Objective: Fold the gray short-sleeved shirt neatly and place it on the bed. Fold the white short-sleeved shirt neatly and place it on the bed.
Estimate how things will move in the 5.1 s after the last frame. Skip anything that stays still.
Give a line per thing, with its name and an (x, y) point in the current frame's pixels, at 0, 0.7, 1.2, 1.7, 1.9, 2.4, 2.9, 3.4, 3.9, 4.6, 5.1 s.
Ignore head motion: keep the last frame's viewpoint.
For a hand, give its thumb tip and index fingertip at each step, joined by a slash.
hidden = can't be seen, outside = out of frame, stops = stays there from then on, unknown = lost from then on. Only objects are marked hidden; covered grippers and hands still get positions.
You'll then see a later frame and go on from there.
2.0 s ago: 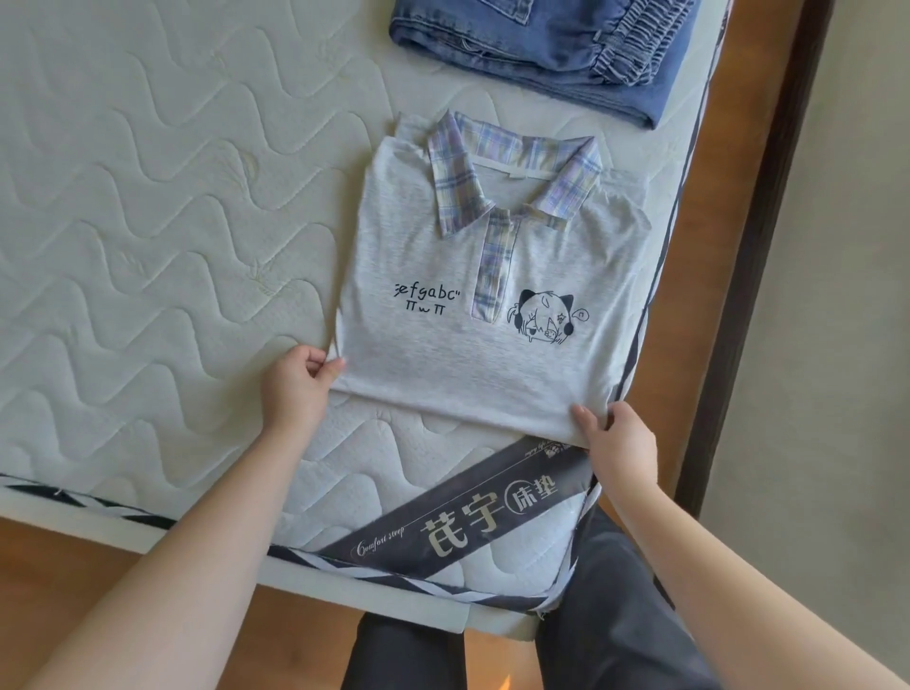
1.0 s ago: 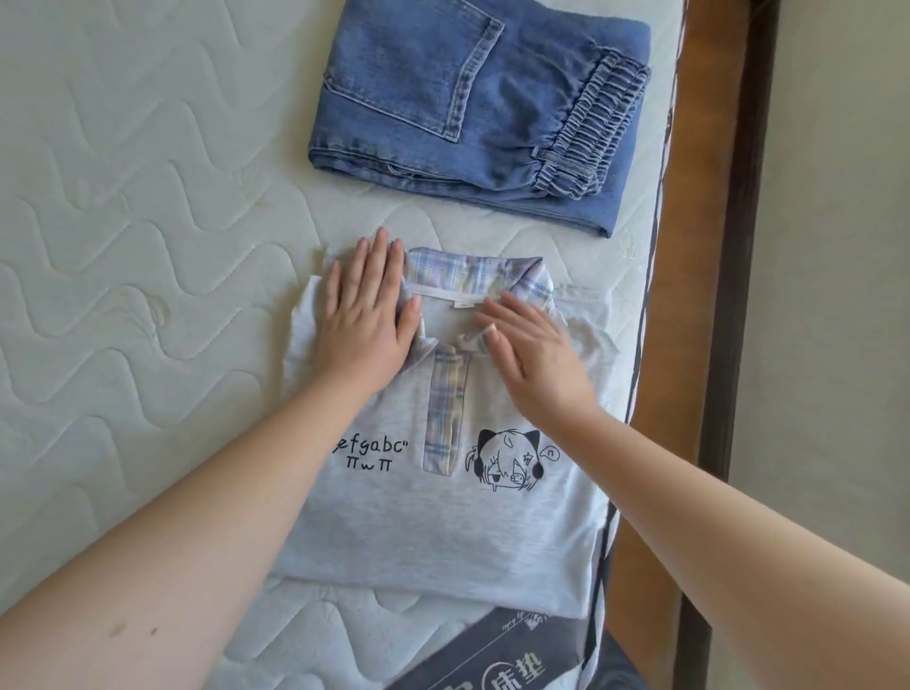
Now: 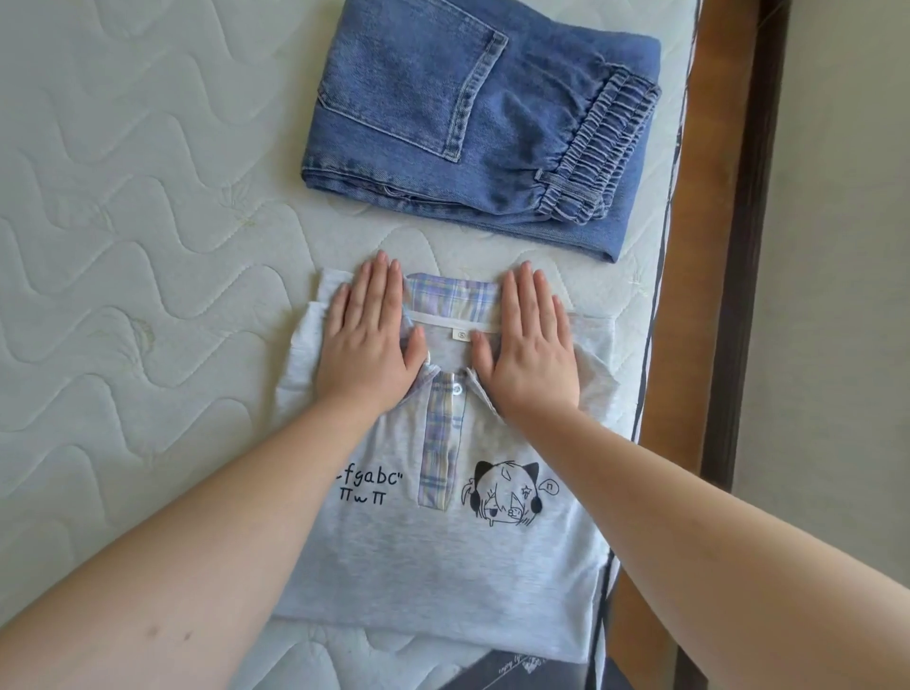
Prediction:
left hand: (413, 330)/(387, 270) (349, 337)/(307, 284) (414, 580)/(406, 525) outside outside unknown
right hand: (480, 332)/(517, 276) (538, 370)/(587, 325) (461, 588)/(476, 529) outside outside unknown

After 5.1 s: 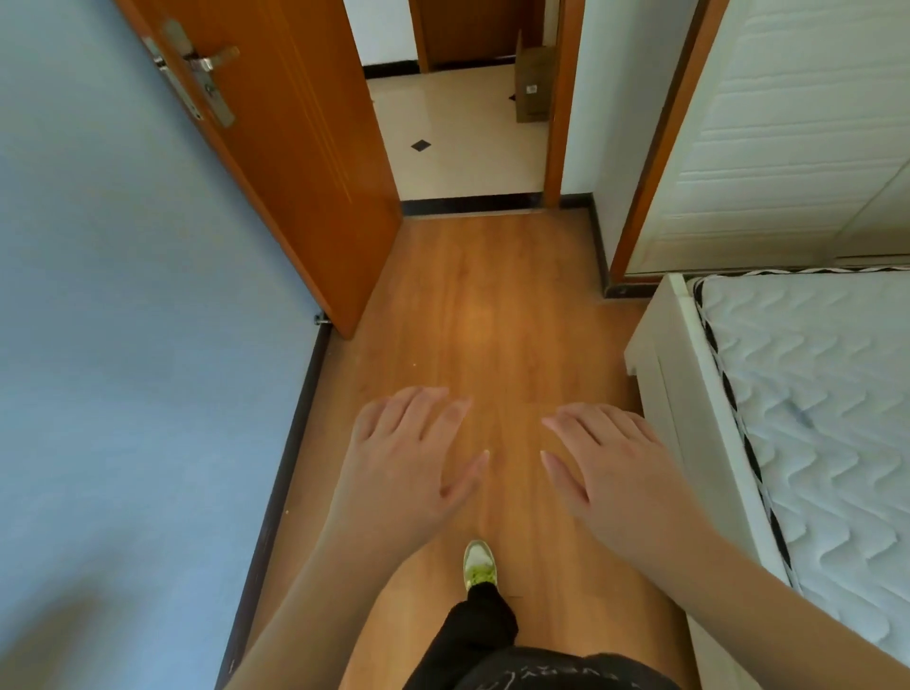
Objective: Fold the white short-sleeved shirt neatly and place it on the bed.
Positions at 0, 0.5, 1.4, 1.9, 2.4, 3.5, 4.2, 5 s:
left hand: (479, 448)/(461, 408) (522, 234)/(517, 223) (655, 75)/(654, 80) (740, 32)/(757, 31) outside outside outside outside
right hand: (552, 453)/(552, 430) (565, 255)/(579, 250) (667, 106)/(683, 96) (750, 63)/(778, 53) outside outside outside outside

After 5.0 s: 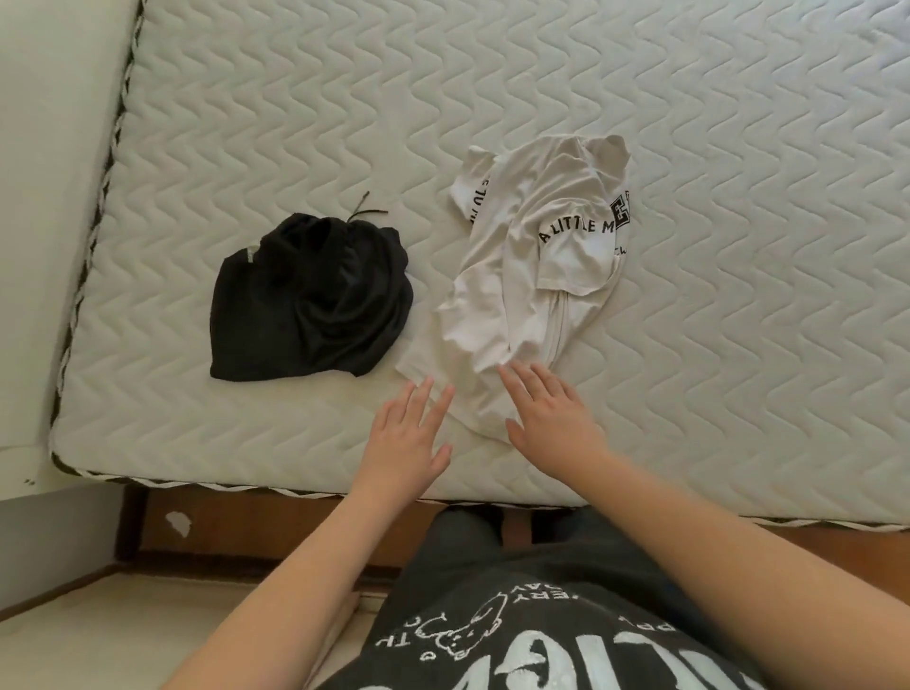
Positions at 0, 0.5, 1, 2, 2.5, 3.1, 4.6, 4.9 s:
white T-shirt with black lettering: (523, 270) (523, 270) (528, 274) (561, 263) (549, 332) (539, 285) (539, 306) (554, 302)
left hand: (449, 442)/(445, 384) (464, 439)/(469, 394) (452, 401)/(457, 397) (562, 343)/(555, 362) (482, 301)/(465, 340) (547, 290)/(523, 278) (456, 236)/(482, 260) (480, 285)/(492, 296)
right hand: (507, 414)/(504, 359) (509, 441)/(497, 404) (498, 426)/(494, 417) (663, 356)/(637, 338) (669, 343)/(643, 347) (610, 196)/(584, 204) (582, 240)/(573, 231) (626, 239)/(619, 231)

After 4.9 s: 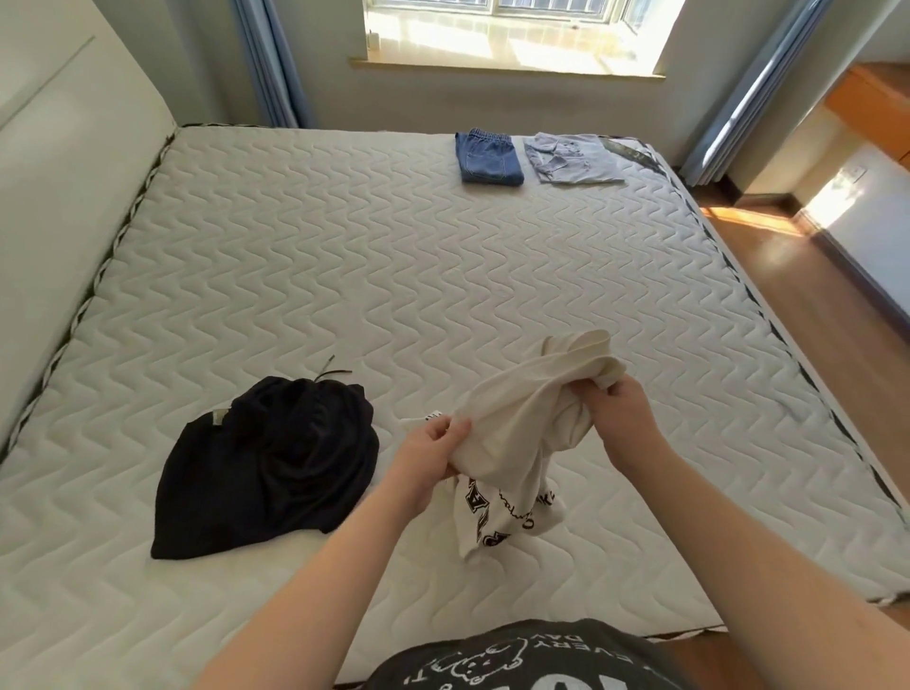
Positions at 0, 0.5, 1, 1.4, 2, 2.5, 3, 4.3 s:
white T-shirt with black lettering: (515, 434) (572, 435) (638, 461) (623, 470) (608, 471) (607, 280) (680, 148) (565, 449)
left hand: (471, 420)/(477, 428) (517, 382)/(514, 393) (559, 424)/(557, 426) (541, 447)/(547, 454) (540, 442)/(549, 443) (499, 138)/(491, 150) (501, 46)/(501, 60) (446, 606)/(437, 609)
right hand: (570, 379)/(565, 374) (657, 387)/(659, 381) (766, 426)/(752, 437) (740, 445)/(750, 456) (712, 444)/(730, 456) (814, 163)/(803, 163) (890, 114)/(907, 109) (743, 584)/(750, 591)

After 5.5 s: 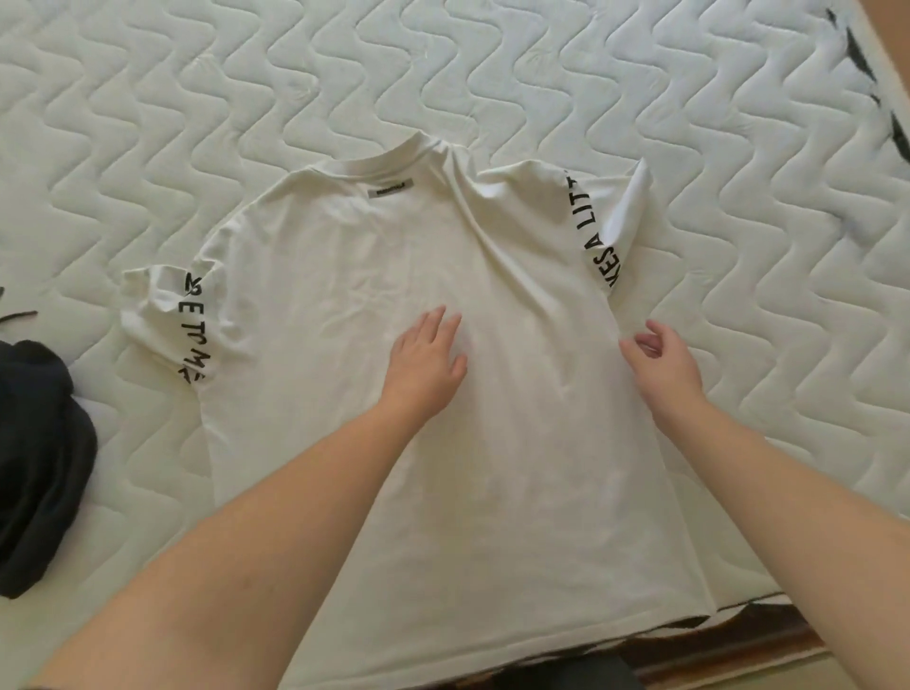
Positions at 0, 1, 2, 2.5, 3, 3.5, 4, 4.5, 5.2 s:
white T-shirt with black lettering: (434, 420) (425, 344) (418, 335) (419, 340) (433, 323) (464, 327) (479, 326) (483, 325) (485, 315)
left hand: (458, 350)/(450, 307) (485, 249)/(461, 211) (487, 258)/(480, 218) (494, 252)/(482, 215) (475, 160)/(474, 155) (630, 190)/(618, 179) (671, 216)/(659, 220) (685, 217)/(678, 219) (683, 220)/(681, 209)
right hand: (619, 337)/(645, 322) (687, 243)/(708, 255) (596, 195)/(626, 200) (642, 244)/(669, 239) (679, 237)/(692, 212) (657, 276)/(665, 266) (696, 260)/(689, 279) (713, 275)/(696, 310) (731, 224)/(718, 233)

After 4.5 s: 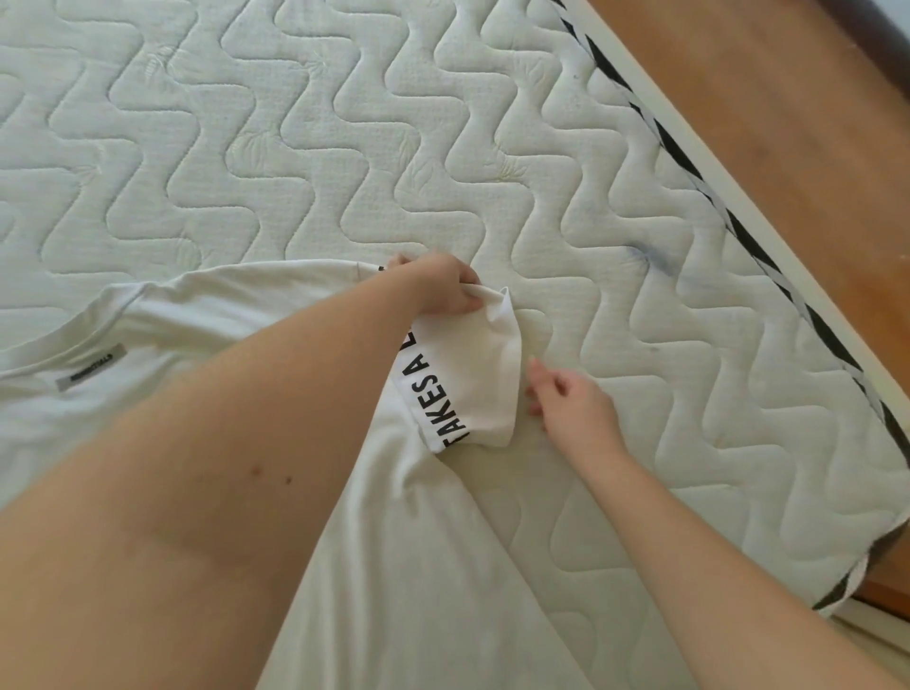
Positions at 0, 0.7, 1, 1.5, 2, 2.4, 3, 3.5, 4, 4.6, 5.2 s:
white T-shirt with black lettering: (263, 526) (261, 514) (259, 521) (256, 538) (230, 569) (221, 601) (211, 613) (196, 618) (221, 647) (152, 682) (51, 689)
left hand: (482, 292)/(481, 290) (482, 295)/(479, 279) (483, 296)/(477, 281) (483, 303)/(480, 287) (456, 447)/(451, 417) (424, 436)/(436, 422) (394, 454)/(410, 431) (350, 498)/(360, 454) (141, 615)/(111, 557) outside outside
right hand: (528, 361)/(527, 399) (534, 288)/(523, 301) (476, 403)/(497, 419) (502, 408)/(504, 464) (502, 405)/(499, 464) (481, 446)/(487, 390) (439, 478)/(451, 432) (442, 453)/(435, 429) (232, 564)/(230, 497) outside outside

